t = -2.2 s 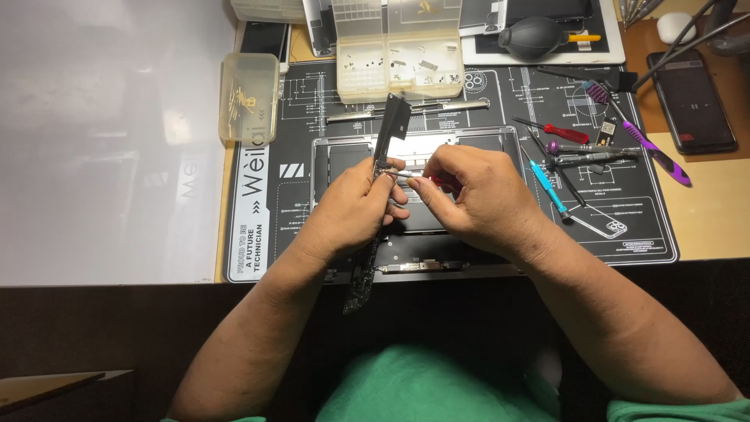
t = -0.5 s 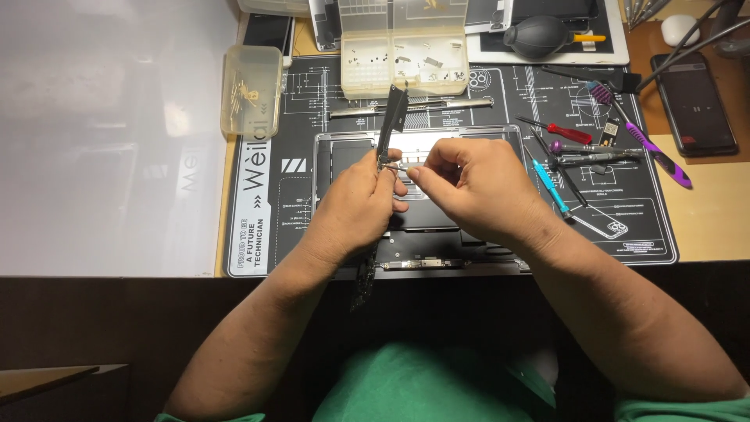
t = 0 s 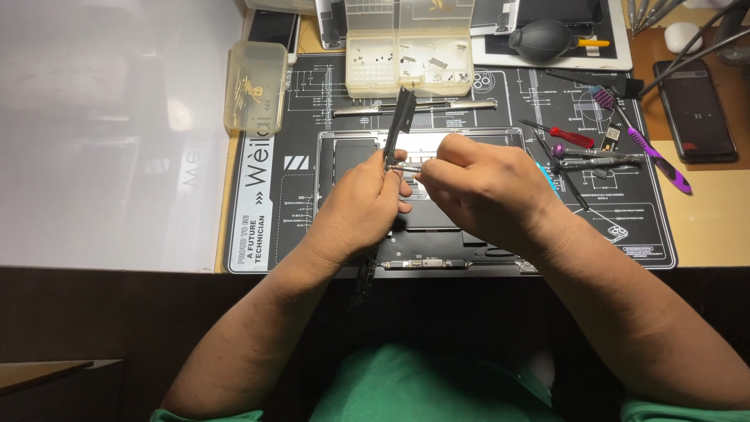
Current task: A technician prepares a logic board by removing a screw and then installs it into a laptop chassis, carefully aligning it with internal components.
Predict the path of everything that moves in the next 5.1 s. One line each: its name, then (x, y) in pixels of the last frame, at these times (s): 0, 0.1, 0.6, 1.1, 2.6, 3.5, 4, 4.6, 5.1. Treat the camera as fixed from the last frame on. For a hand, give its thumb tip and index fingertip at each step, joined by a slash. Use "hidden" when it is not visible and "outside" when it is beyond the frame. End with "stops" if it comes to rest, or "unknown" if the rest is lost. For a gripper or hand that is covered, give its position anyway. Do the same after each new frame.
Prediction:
red-handled screwdriver: (431, 175) (432, 175) (431, 177) (436, 170) (445, 185) (450, 184) (451, 186) (477, 182) (455, 202)
left hand: (390, 172)/(407, 165) (389, 171)/(406, 164) (391, 169)/(408, 160) (391, 166)/(407, 153) (397, 166)/(409, 156) (400, 164)/(411, 155) (402, 167)/(416, 160) (376, 129)/(411, 146) (359, 133)/(414, 157)
right hand: (440, 171)/(440, 184) (444, 169)/(440, 184) (435, 174)/(436, 193) (428, 167)/(434, 177) (442, 182)/(439, 186) (451, 183)/(443, 185) (441, 185)/(439, 178) (467, 186)/(468, 177) (443, 208)/(447, 203)

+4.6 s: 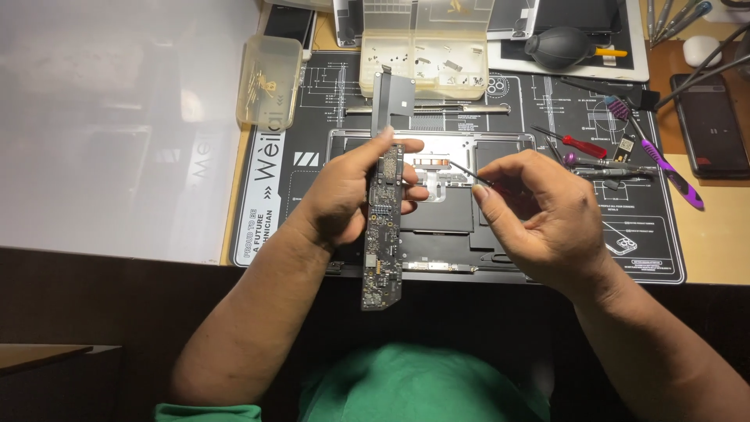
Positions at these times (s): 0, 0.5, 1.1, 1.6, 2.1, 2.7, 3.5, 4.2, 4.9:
logic board with black heatsink: (386, 193) (390, 196) (415, 199) (425, 195) (410, 209) (412, 218) (406, 220) (401, 236) (399, 240)
red-handled screwdriver: (490, 186) (467, 206) (474, 213) (474, 203) (457, 245) (456, 249) (458, 254) (471, 234) (480, 223)
left hand: (390, 128)/(423, 147) (373, 132)/(426, 158) (403, 157)/(420, 169) (406, 166)/(425, 170) (398, 175)/(418, 165) (401, 180)/(422, 171) (401, 178)/(425, 172) (385, 194)/(441, 192) (388, 199)/(426, 191)
right hand: (479, 190)/(481, 181) (454, 211)/(458, 206) (468, 214)/(457, 198) (453, 201)/(437, 199) (427, 263)/(418, 230) (428, 266)/(415, 234) (427, 270)/(415, 240) (464, 248)/(467, 235) (477, 242)/(474, 220)

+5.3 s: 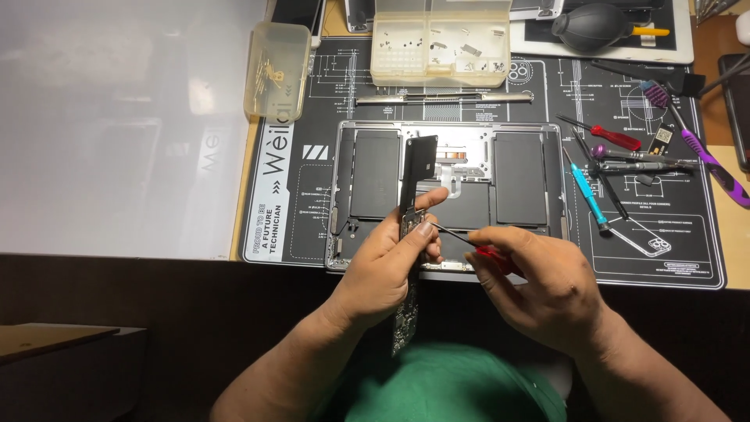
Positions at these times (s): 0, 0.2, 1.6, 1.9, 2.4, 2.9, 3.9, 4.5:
red-handled screwdriver: (480, 249) (483, 246) (469, 246) (468, 249) (460, 247) (460, 249) (465, 248) (471, 256)
right hand: (473, 259)/(475, 240) (478, 258)/(479, 239) (469, 253)/(462, 242) (465, 257)/(461, 247) (457, 256)/(452, 244) (467, 254)/(450, 244) (462, 256)/(471, 254) (458, 275)/(476, 255)

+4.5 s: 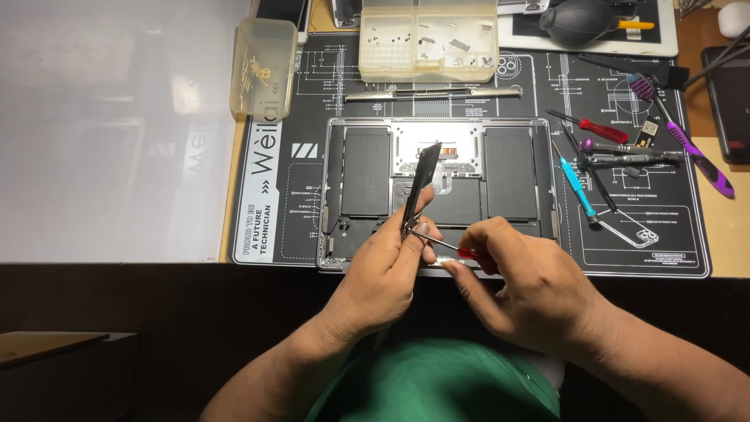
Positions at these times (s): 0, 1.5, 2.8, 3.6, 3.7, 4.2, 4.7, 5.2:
logic board with black heatsink: (404, 240) (410, 243) (370, 230) (413, 200) (417, 194) (423, 205) (428, 202) (429, 204)
red-handled screwdriver: (464, 252) (466, 251) (466, 311) (497, 305) (495, 306) (478, 330) (473, 336) (469, 328)
left hand: (422, 227)/(436, 194) (429, 230)/(437, 190) (288, 194)/(370, 151) (377, 229)/(427, 210) (402, 247)/(430, 225) (420, 253)/(437, 232) (419, 256)/(441, 232) (419, 254)/(436, 241)
right hand: (452, 272)/(469, 251) (458, 258)/(446, 243) (448, 303)/(435, 307) (471, 294)/(460, 298) (470, 297)/(460, 295) (450, 333)/(443, 315) (441, 338)/(440, 327) (437, 336)/(440, 323)

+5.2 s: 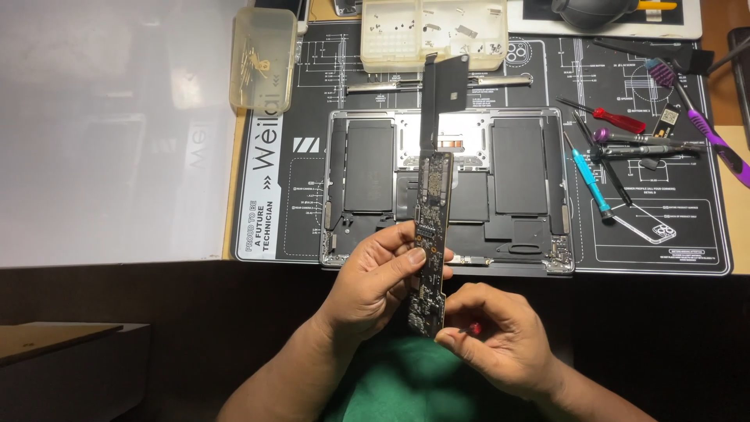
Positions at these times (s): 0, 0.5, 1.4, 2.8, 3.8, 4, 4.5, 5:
logic board with black heatsink: (434, 199) (400, 168) (449, 144) (416, 115) (418, 114) (408, 102) (394, 88) (411, 106)
red-handled screwdriver: (475, 327) (573, 283) (594, 276) (645, 149) (638, 174) (631, 178) stops
left hand: (423, 252)/(441, 238) (384, 200)/(398, 185) (391, 206)/(413, 167) (381, 148)/(378, 73) (381, 148)/(377, 77) (372, 132)/(360, 64) (358, 123)/(349, 72) (369, 132)/(371, 83)
right hand: (441, 335)/(444, 322) (557, 277)/(552, 264) (591, 266)/(584, 255) (635, 143)/(639, 140) (623, 163)/(643, 141) (607, 169)/(635, 143) (627, 176)/(629, 153) (607, 171)/(633, 150)

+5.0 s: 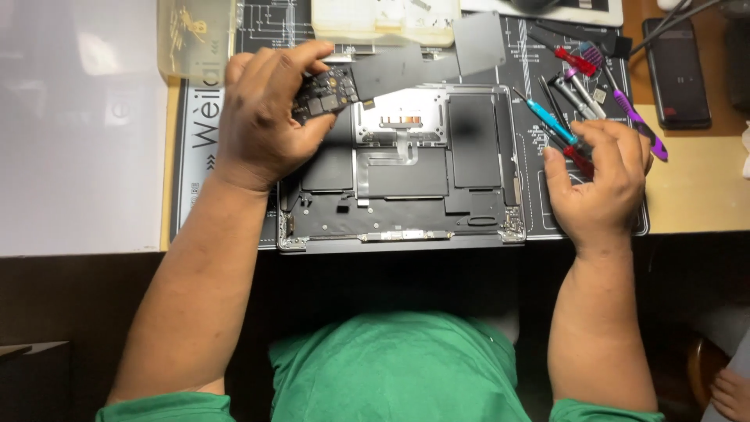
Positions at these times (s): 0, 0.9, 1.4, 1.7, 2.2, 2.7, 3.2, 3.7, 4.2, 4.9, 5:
logic board with black heatsink: (369, 80) (364, 79) (391, 98) (437, 221) (420, 283) (443, 246) (413, 231) (399, 226) (395, 224) (391, 218) (390, 219)
left hand: (325, 108)/(327, 51) (318, 112)/(318, 53) (343, 124)/(349, 90) (382, 215)/(396, 211) (381, 282)/(382, 274) (274, 247)/(255, 215) (285, 231)/(266, 213) (278, 226)/(273, 207) stops
right hand: (552, 148)/(574, 128) (463, 207)/(461, 195) (528, 194)/(561, 164) (507, 257)/(521, 217) (468, 300)/(470, 276) (497, 276)/(496, 254) (468, 257)/(464, 241) (461, 249)/(457, 236) (452, 248)/(450, 233) (449, 239)/(444, 227) (448, 239)/(443, 226)

